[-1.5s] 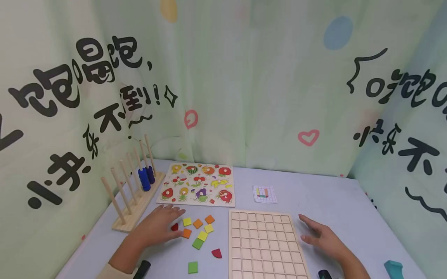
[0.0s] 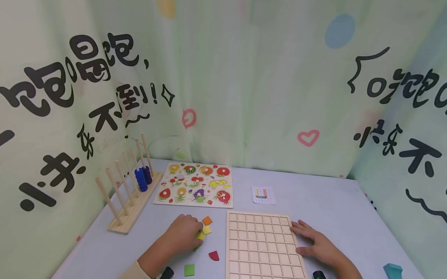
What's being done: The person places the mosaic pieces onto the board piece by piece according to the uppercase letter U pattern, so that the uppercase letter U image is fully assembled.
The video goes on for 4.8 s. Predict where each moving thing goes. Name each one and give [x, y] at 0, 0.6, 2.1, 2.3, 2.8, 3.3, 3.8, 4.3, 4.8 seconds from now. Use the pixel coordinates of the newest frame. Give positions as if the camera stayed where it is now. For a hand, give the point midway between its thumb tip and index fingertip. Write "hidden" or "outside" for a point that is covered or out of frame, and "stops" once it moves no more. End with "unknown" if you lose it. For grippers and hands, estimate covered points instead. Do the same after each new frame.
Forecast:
yellow square tile: [201, 236] [200, 237] [221, 226] [225, 226] [235, 225] [241, 225] stops
left hand: [209, 236] [209, 238] [229, 228] [233, 227] [243, 226] [249, 226] stops

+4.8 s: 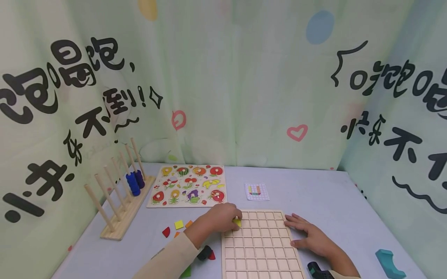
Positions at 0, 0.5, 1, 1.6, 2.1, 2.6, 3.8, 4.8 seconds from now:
yellow square tile: hidden hidden hidden [203, 229] [204, 231] [209, 231] [229, 230] [238, 231]
left hand: [246, 223] [230, 221] [216, 226] [212, 230] [213, 231] [217, 231] [237, 229] [246, 232]

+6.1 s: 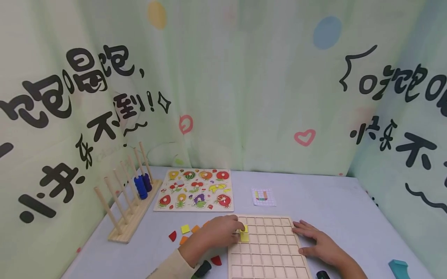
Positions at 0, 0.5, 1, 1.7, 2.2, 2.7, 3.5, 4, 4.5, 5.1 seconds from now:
yellow square tile: [185, 229] hidden hidden [185, 228] [186, 228] [187, 225] [206, 224] [217, 229] [231, 237] [242, 243]
left hand: [247, 235] [224, 230] [205, 227] [194, 228] [195, 229] [196, 226] [214, 224] [225, 229] [238, 238] [249, 243]

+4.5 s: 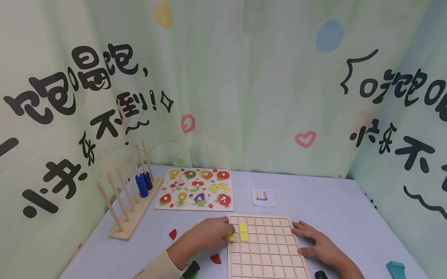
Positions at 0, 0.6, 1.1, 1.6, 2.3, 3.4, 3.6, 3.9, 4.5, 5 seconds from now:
yellow square tile: [230, 236] [241, 242] [245, 245] stops
red quarter-circle tile: [216, 259] [216, 259] [216, 259] [216, 259] [216, 259] [216, 259] [216, 259] [218, 258] [216, 252] [217, 250]
left hand: [238, 237] [248, 242] [252, 245] [253, 245] [253, 246] [236, 248] [233, 250] [226, 257] [225, 253] [226, 252]

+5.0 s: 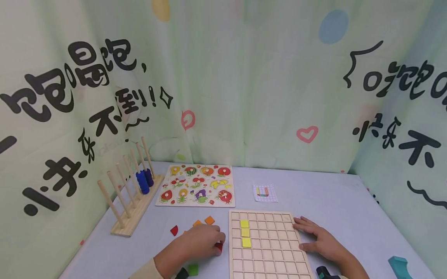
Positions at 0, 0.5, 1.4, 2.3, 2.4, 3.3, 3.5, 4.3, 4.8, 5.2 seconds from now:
red quarter-circle tile: [219, 246] [229, 248] [244, 251] [249, 252] stops
left hand: [228, 248] [238, 249] [252, 252] [257, 253] [257, 253] [257, 253] [257, 252] [226, 240] [211, 240] [206, 244]

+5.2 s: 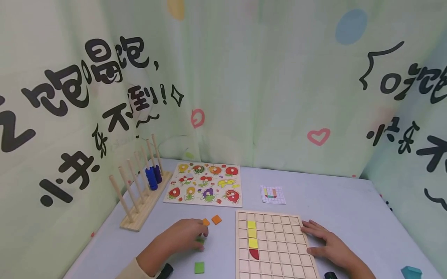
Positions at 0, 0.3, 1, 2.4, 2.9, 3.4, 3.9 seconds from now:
green square tile: [200, 241] [200, 243] [199, 244] [227, 243] [239, 244] [250, 246] [258, 251]
left hand: [212, 243] [210, 245] [208, 246] [236, 245] [247, 246] [257, 248] [266, 252]

